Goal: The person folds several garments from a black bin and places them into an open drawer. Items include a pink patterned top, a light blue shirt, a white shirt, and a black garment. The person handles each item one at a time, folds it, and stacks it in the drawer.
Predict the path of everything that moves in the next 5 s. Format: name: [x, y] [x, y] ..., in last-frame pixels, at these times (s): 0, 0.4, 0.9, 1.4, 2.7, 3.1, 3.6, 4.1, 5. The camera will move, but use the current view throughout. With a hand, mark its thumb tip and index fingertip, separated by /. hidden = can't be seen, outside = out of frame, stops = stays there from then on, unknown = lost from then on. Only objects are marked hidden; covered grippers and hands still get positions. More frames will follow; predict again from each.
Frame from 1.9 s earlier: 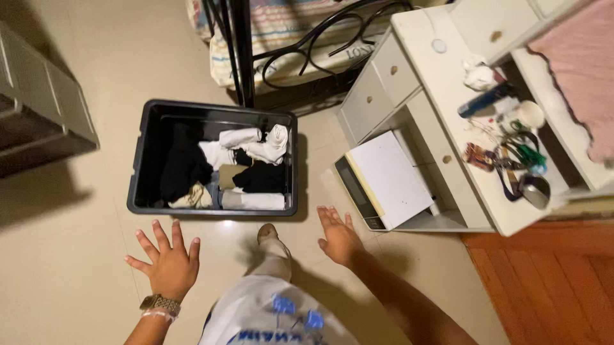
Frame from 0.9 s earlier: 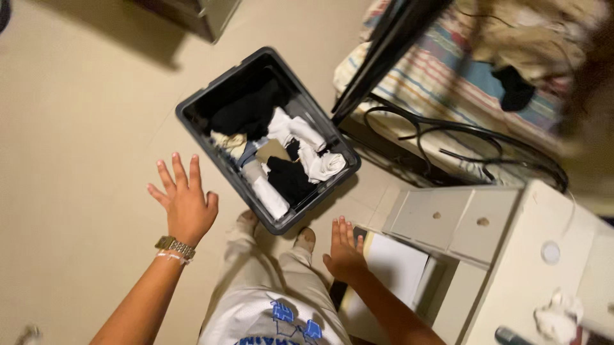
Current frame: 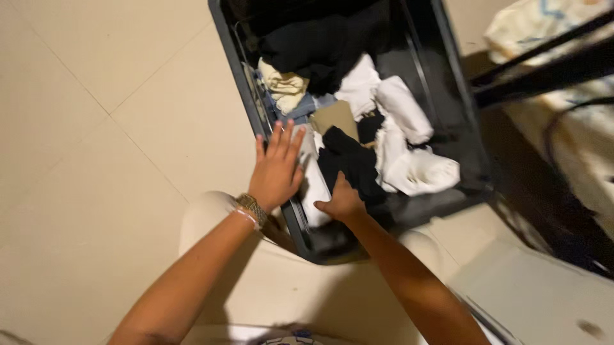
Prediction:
white T-shirt with blue lettering: [315, 190] [313, 184] [337, 144] [335, 158] [422, 202] hidden hidden hidden hidden
left hand: [300, 169]/[300, 127] [296, 160]/[289, 124] [331, 139]/[321, 126] [334, 140]/[342, 137] [324, 190]/[311, 157] unknown
right hand: [317, 211]/[344, 174] [305, 196]/[322, 176] [334, 152]/[356, 120] [433, 154]/[439, 147] [346, 175]/[437, 124] unknown

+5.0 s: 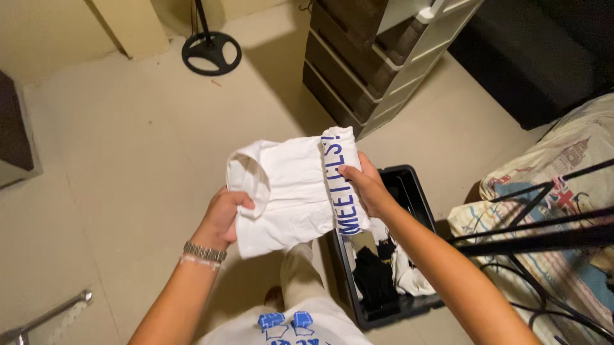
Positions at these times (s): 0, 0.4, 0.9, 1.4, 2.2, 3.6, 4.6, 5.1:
white T-shirt with blue lettering: [293, 195] [307, 132] [329, 73] [314, 65] [283, 6] [281, 22] [329, 30] [369, 30]
left hand: [251, 203]/[264, 186] [289, 149]/[299, 127] [326, 80]/[324, 59] [298, 39]/[304, 44] [287, 7]/[290, 5] outside [325, 10]/[347, 19] [373, 4]/[390, 15]
right hand: [342, 170]/[341, 156] [325, 112]/[339, 89] [320, 78]/[333, 53] [307, 65]/[302, 66] outside [274, 10]/[297, 7] [325, 1]/[342, 2] [372, 13]/[391, 15]

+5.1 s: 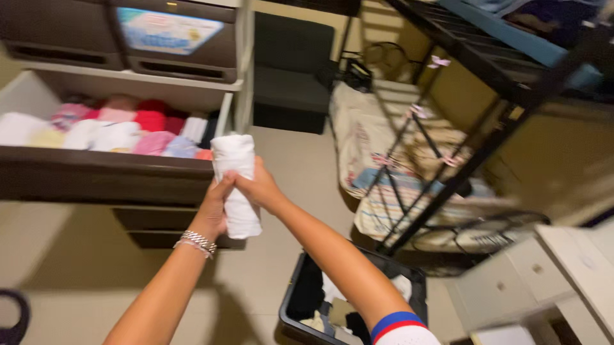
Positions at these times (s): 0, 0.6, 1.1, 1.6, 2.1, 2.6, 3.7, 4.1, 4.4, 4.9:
white T-shirt with blue lettering: [237, 186] [277, 185] [161, 189] [32, 192] [50, 156] [119, 111] [202, 144] [193, 139] [184, 138] [172, 129]
left hand: [232, 173]/[241, 162] [262, 176]/[267, 178] [145, 174]/[169, 178] [42, 176]/[45, 176] [72, 143]/[88, 143] [134, 99]/[147, 102] [196, 165]/[200, 167] [182, 155]/[189, 159] [180, 155]/[181, 160] [169, 152]/[173, 151]
right hand: [228, 174]/[236, 159] [263, 180]/[295, 158] [163, 193]/[185, 165] [48, 190]/[80, 161] [74, 156]/[97, 134] [133, 111]/[152, 92] [204, 170]/[212, 152] [194, 165]/[201, 141] [189, 160]/[194, 139] [177, 139]/[179, 122]

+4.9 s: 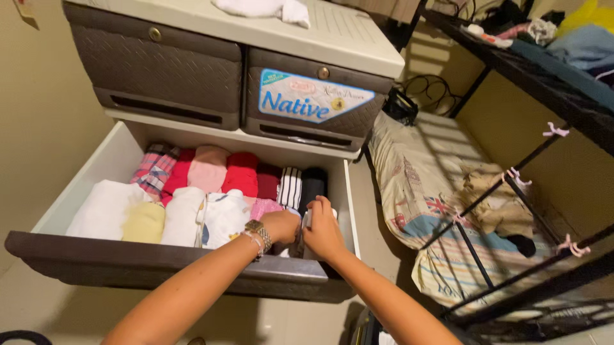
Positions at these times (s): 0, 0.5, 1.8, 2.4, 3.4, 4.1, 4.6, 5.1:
white T-shirt with blue lettering: [323, 228] [321, 225] [333, 236] [328, 244] [327, 237] stops
left hand: [289, 236]/[290, 232] [279, 245]/[268, 238] [193, 268]/[169, 268] [196, 255]/[173, 259] [218, 217]/[217, 220] [192, 162]/[199, 159] [200, 153]/[198, 148] [204, 148]/[204, 143]
right hand: [307, 226]/[311, 205] [296, 258]/[306, 228] [316, 247]/[329, 240] [304, 231]/[308, 214] [230, 233]/[250, 210] [224, 169]/[226, 165] [207, 166]/[213, 161] [204, 175]/[212, 173]

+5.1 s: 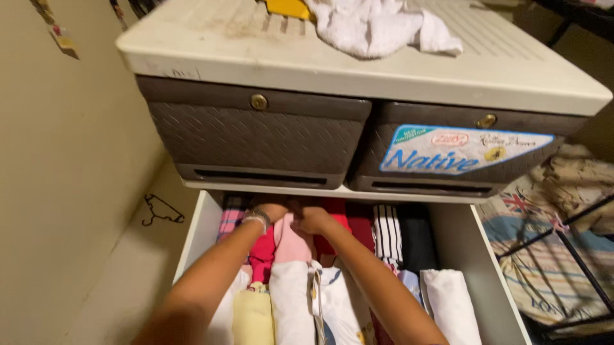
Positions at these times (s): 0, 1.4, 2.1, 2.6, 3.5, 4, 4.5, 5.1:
left hand: [295, 203]/[290, 194] [286, 241]/[271, 210] [286, 292]/[284, 248] [294, 340]/[289, 271] outside/[303, 291] outside/[353, 315] outside/[405, 300] [341, 272]/[334, 234]
right hand: [291, 229]/[296, 222] [315, 250]/[338, 213] [318, 318]/[321, 261] outside/[320, 272] outside/[349, 296] outside/[376, 293] outside/[422, 296] [402, 298]/[399, 249]

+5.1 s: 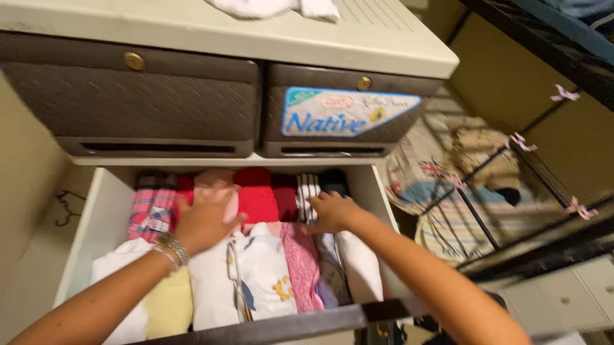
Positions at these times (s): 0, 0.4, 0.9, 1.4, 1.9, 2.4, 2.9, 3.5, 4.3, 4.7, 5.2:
left hand: [244, 222]/[237, 189] [205, 228]/[183, 198] [197, 211]/[188, 197] [151, 311]/[240, 306] outside outside outside outside outside outside outside
right hand: [304, 239]/[306, 201] [263, 229]/[275, 198] [316, 197]/[308, 197] [411, 322]/[351, 284] outside outside outside outside outside outside outside

